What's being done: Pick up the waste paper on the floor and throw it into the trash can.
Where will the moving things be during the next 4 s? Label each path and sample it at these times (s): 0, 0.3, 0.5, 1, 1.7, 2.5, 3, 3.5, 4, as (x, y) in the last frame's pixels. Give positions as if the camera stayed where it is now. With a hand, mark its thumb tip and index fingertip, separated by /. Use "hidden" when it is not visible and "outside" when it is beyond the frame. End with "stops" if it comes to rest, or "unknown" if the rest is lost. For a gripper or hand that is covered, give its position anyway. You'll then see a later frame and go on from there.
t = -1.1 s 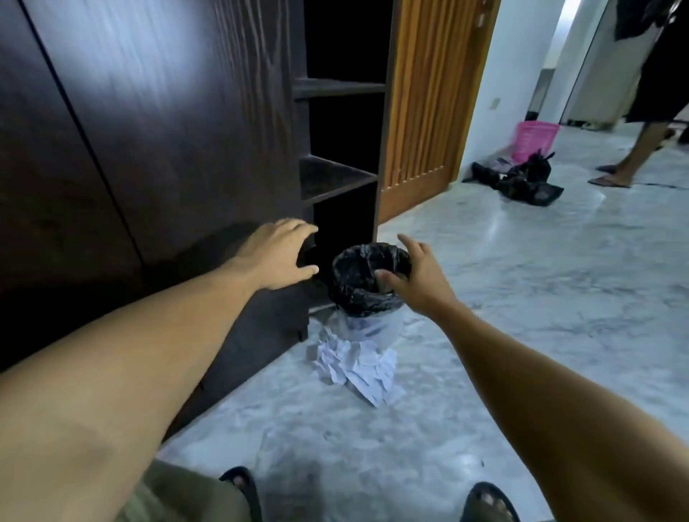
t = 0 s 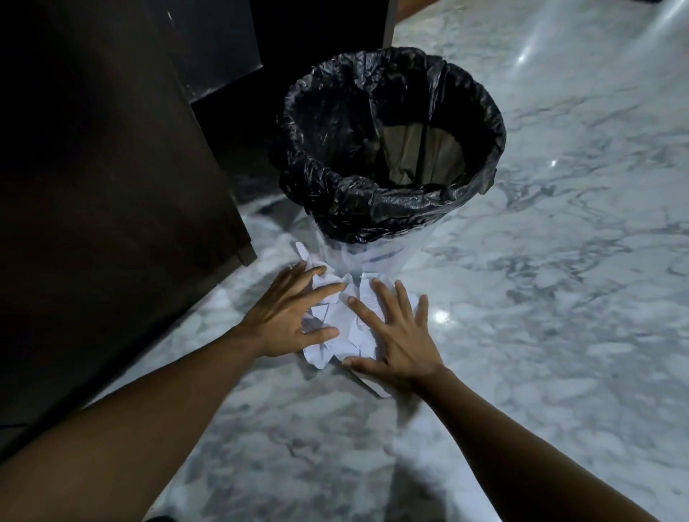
crumpled white paper scraps: (319, 307) (319, 311) (319, 315) (320, 323) (318, 324) (315, 325) (323, 321) stops
crumpled white paper scraps: (366, 325) (362, 326) (360, 326) (359, 334) (355, 335) (363, 341) (373, 333) (370, 323) (369, 315)
left hand: (336, 327)/(340, 279) (334, 335)/(333, 291) (334, 337)/(333, 284) (336, 349)/(339, 299) (341, 345)/(326, 306) (343, 350)/(336, 312) (330, 328)/(339, 307) (327, 328)/(339, 298) (344, 327)/(340, 310)
right hand: (342, 357)/(351, 292) (340, 363)/(348, 294) (339, 362)/(347, 296) (338, 375)/(343, 297) (338, 362)/(337, 306) (351, 338)/(354, 322) (374, 327)/(353, 302) (368, 325)/(355, 287) (355, 334)/(353, 302)

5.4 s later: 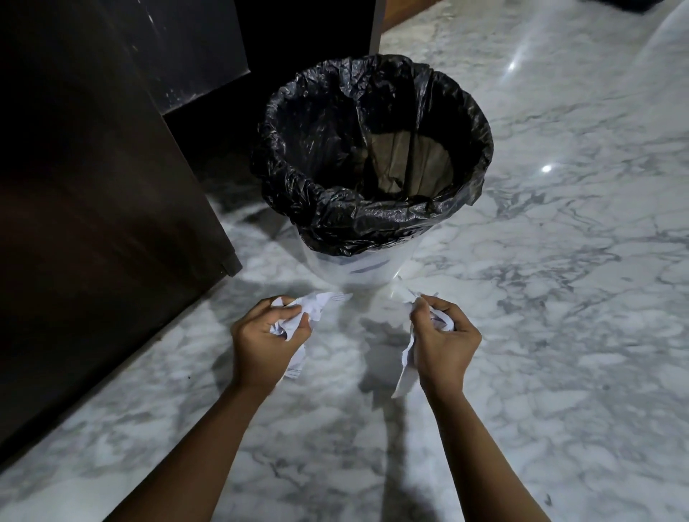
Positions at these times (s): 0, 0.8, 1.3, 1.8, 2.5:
crumpled white paper scraps: (295, 321) (285, 332) (282, 374) (288, 363) (337, 52)
crumpled white paper scraps: (426, 328) (449, 362) (357, 407) (401, 370) (464, 71)
left hand: (303, 318)/(295, 309) (300, 325)/(286, 314) (294, 376)/(280, 367) (300, 366)/(289, 357) (349, 30)/(326, 17)
right hand: (420, 301)/(418, 302) (423, 343)/(423, 346) (345, 408)/(349, 400) (385, 359)/(391, 348) outside/(481, 6)

